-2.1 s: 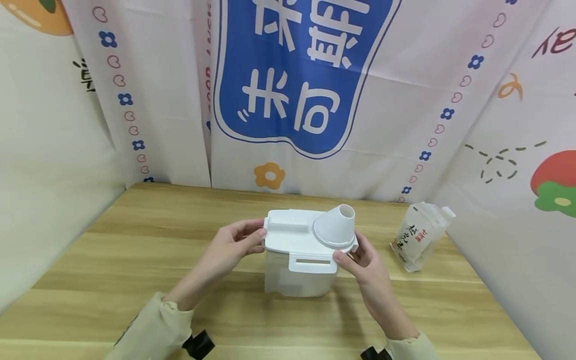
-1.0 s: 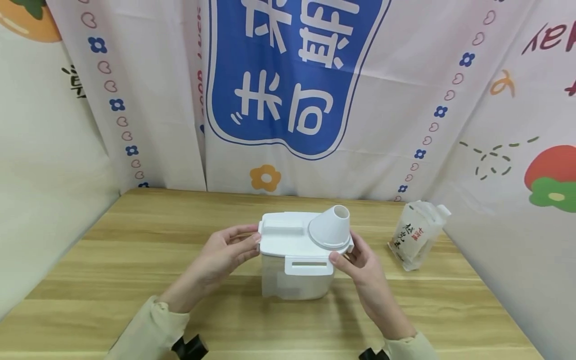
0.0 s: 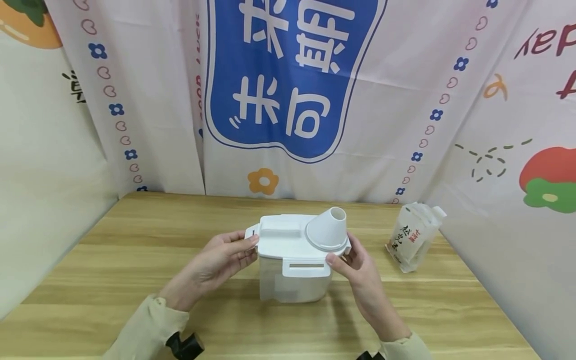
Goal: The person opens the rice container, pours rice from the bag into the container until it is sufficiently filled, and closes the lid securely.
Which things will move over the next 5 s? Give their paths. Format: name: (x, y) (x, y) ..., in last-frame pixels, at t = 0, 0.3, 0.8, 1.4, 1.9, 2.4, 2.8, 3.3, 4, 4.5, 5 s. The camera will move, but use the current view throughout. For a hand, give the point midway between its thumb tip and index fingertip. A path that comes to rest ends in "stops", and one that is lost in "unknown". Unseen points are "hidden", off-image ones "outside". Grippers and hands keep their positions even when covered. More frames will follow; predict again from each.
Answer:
left hand: (250, 238) (250, 235) (249, 234) (270, 231) stops
right hand: (326, 242) (326, 241) (326, 242) (326, 242) (326, 242) (328, 244) (340, 240) (337, 239) stops

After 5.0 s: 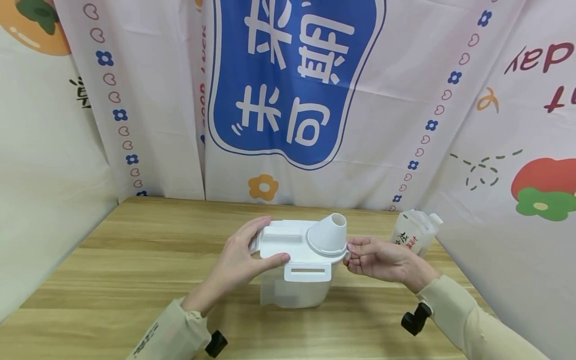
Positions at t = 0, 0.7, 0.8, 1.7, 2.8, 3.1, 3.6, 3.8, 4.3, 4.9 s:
right hand: (335, 246) (335, 247) (335, 247) (335, 247) (339, 245) (339, 244) (340, 247) (336, 259) (322, 265) (318, 264)

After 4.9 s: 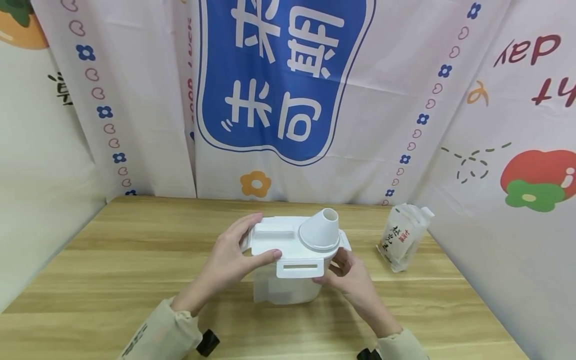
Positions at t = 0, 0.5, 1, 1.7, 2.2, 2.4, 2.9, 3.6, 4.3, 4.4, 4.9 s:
white container lid with spout: (295, 236) (295, 236) (295, 237) (296, 237) (296, 237) (296, 237) (297, 237) (295, 236) (296, 236) (296, 236) (282, 215)

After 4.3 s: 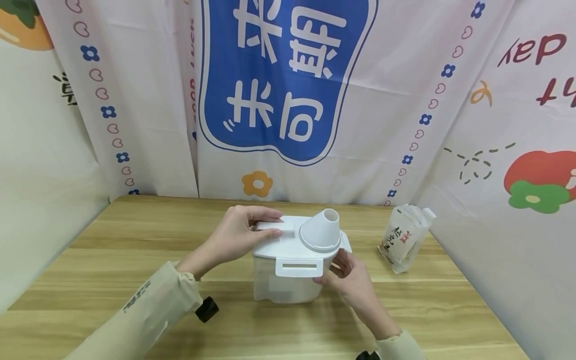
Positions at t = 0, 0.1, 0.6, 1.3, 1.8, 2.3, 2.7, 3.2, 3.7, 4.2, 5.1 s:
white container lid with spout: (296, 236) (296, 236) (282, 215) (212, 196) (175, 220) (160, 232) (161, 241) stops
left hand: (274, 225) (274, 225) (255, 206) (186, 187) (152, 212) (140, 225) (144, 241) (173, 226) (237, 243) (256, 251) (260, 254)

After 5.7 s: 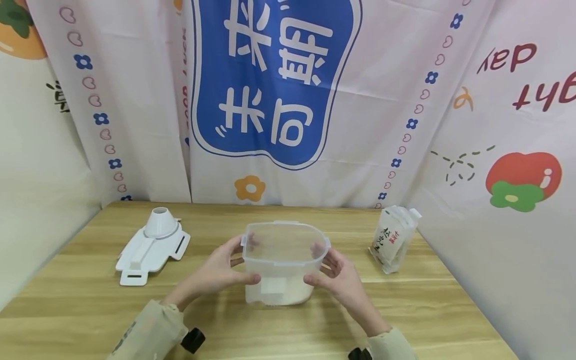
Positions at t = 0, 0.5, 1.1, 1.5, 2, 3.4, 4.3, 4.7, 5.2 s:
right hand: (304, 259) (373, 233) (408, 226) (401, 231) (392, 239) (378, 242) (376, 247) stops

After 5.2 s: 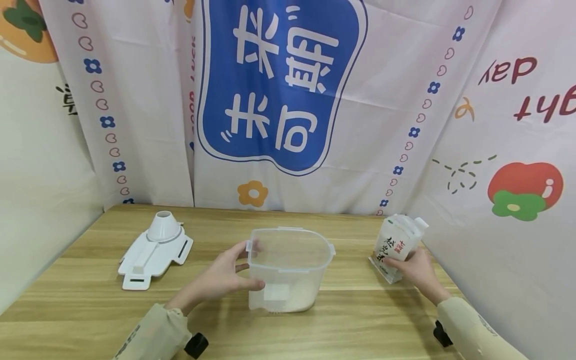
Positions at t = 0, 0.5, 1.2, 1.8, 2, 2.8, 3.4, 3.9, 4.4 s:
small white rice bag: (397, 247) (391, 249) (376, 248) (364, 231) (357, 231) (342, 229) (335, 230) (328, 231) (319, 234)
right hand: (380, 253) (375, 255) (360, 253) (350, 243) (344, 244) (340, 244) (343, 242) (344, 242) (340, 238)

